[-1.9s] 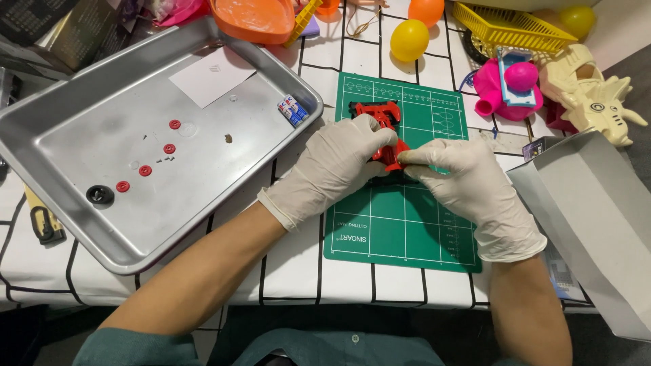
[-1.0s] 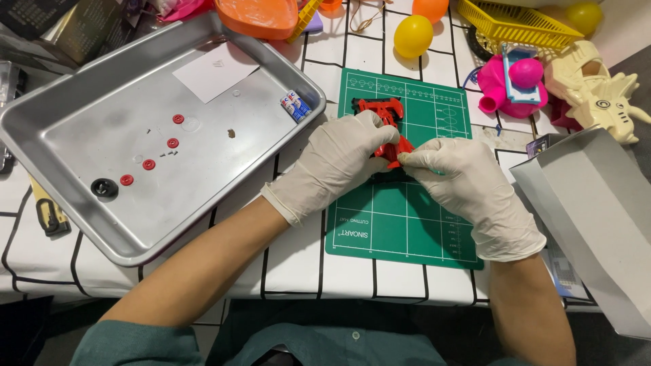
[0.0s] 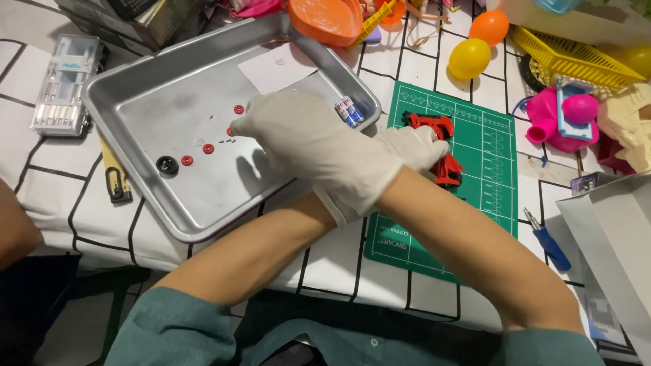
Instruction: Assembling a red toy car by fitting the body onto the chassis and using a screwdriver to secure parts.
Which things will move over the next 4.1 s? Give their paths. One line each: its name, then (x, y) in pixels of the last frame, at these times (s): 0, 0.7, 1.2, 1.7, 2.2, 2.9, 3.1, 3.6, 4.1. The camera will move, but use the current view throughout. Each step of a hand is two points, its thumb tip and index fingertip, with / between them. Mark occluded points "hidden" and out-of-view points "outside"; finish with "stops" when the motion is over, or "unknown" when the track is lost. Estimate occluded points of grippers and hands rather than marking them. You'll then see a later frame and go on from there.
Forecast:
red toy car: (435, 148) (442, 129) (440, 146) (443, 144) (443, 145) (439, 146) (439, 146) (439, 146) (441, 137)
small red roller: (231, 132) (371, 164) (479, 189) (469, 191) stops
small red roller: (239, 109) (239, 109) (239, 109) (239, 109) (239, 109) (240, 107) (241, 107) (255, 94) (429, 168)
left hand: (353, 125)/(325, 114) (442, 156)/(435, 119) (430, 186)/(445, 143) (430, 177)/(451, 139) (430, 178)/(449, 140) (312, 108)/(321, 103) (234, 96)/(242, 91) (256, 101)/(254, 99) (424, 170)/(422, 160)
right hand: (264, 136)/(256, 131) (319, 122)/(301, 107) (473, 195)/(477, 179) (462, 197)/(466, 180) (460, 199)/(463, 183) (468, 202)/(479, 173) (469, 195)/(481, 173) (478, 186)/(491, 169) (438, 173)/(445, 155)

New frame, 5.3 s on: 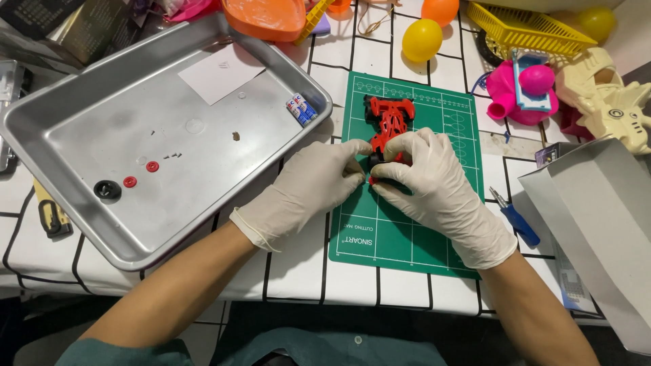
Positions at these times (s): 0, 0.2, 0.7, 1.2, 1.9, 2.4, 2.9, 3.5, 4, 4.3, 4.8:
red toy car: (392, 126) (390, 126) (390, 125) (390, 129) (391, 140) (394, 142) (394, 142) (394, 144) stops
small red roller: (153, 167) (153, 167) (153, 167) (153, 167) (155, 167) (259, 131) (439, 86) (427, 93) (413, 101) stops
left hand: (357, 178)/(369, 152) (357, 179)/(370, 151) (358, 179)/(370, 151) (348, 164)/(355, 149) (147, 173)/(151, 165) (256, 140)/(262, 133) (431, 85)/(433, 67) (409, 97)/(411, 68) (397, 110)/(380, 111) (394, 112)/(381, 114) (401, 113)/(382, 108)
right hand: (376, 178)/(377, 173) (376, 178)/(377, 173) (374, 180)/(374, 173) (375, 183)/(385, 166) (395, 158)/(402, 150) (433, 124)/(438, 116) (431, 97)/(435, 79) (426, 96)/(429, 81) (413, 106)/(414, 93) (414, 106)/(413, 95) (411, 110)/(414, 99)

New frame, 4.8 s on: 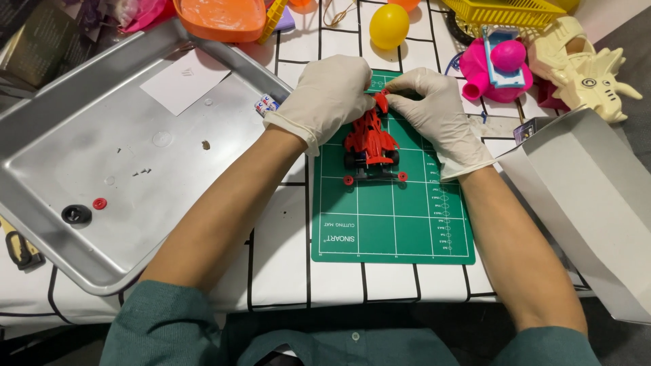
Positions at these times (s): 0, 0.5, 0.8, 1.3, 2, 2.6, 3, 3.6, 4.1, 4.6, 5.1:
small red roller: (100, 203) (99, 205) (99, 205) hidden hidden (340, 77) (340, 81) (341, 90) stops
left hand: (373, 101)/(354, 98) (160, 125)/(175, 127) (78, 213)/(94, 203) (104, 188)/(118, 179) (339, 69)/(343, 62) (340, 80)/(337, 63) (336, 81)/(334, 56) (326, 80)/(318, 77) (321, 84)/(320, 80) (331, 94)/(321, 84) (332, 96)/(321, 87)
right hand: (384, 97)/(386, 86) (415, 74)/(406, 64) (409, 76)/(401, 69) (409, 79)/(404, 70) (375, 76)/(371, 65) (335, 82)/(337, 69) (332, 86)/(335, 73) (345, 95)/(333, 87) stops

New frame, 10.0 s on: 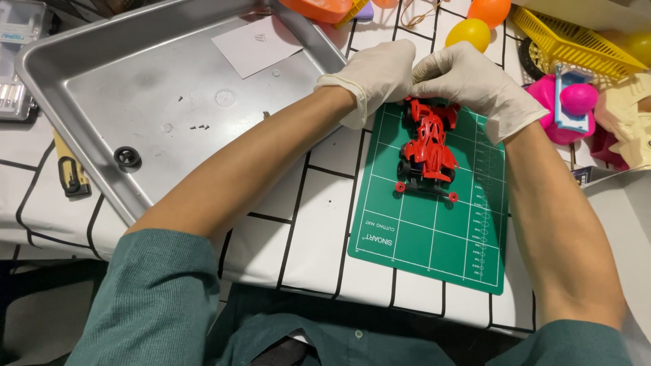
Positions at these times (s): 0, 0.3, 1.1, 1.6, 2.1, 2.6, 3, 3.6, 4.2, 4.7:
left hand: (398, 84)/(397, 75) (394, 85)/(396, 78) (387, 87)/(391, 79) (393, 89)/(392, 79) (400, 88)/(391, 80) (392, 88)/(393, 76) (394, 91)/(393, 76) (397, 93)/(395, 77) (395, 95)/(393, 74) (419, 36)/(405, 7)
right hand: (409, 96)/(407, 89) (411, 94)/(407, 87) (415, 91)/(411, 78) (408, 97)/(403, 87) (407, 98)/(401, 87) (411, 97)/(406, 90) (411, 98)/(402, 89) (411, 98)/(403, 89) (411, 96)/(405, 89) (429, 59)/(420, 43)

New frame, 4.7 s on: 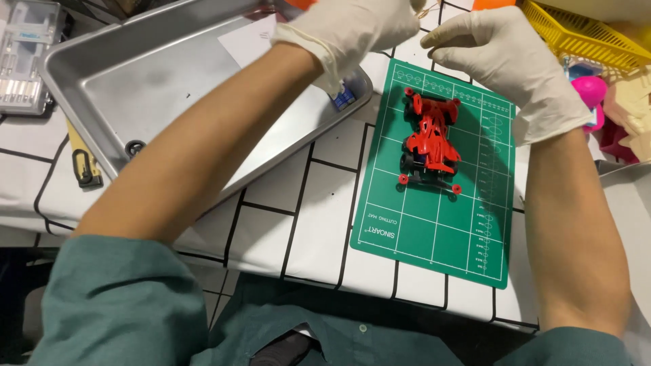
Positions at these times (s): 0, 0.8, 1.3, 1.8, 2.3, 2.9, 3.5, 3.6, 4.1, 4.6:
blue-handled screwdriver: hidden (546, 239) (546, 239) (533, 231) (546, 183) (527, 165) (512, 171) (513, 171) (509, 172) (525, 165)
left hand: (421, 35)/(407, 6) (209, 129)/(219, 125) (185, 122)/(204, 130) (255, 115)/(264, 109) (473, 158)/(485, 148) (452, 158)/(474, 125) (457, 161)/(482, 134) (456, 160)/(482, 133) (451, 153)/(480, 134) (455, 151)/(484, 131)
right hand: (431, 58)/(422, 42) (542, 113)/(531, 93) (545, 238)/(550, 211) (547, 261)/(536, 221) (557, 191)/(537, 164) (508, 169)/(514, 153) (496, 170)/(499, 158) (495, 171)/(498, 159) (492, 174)/(496, 158) (507, 171)/(530, 142)

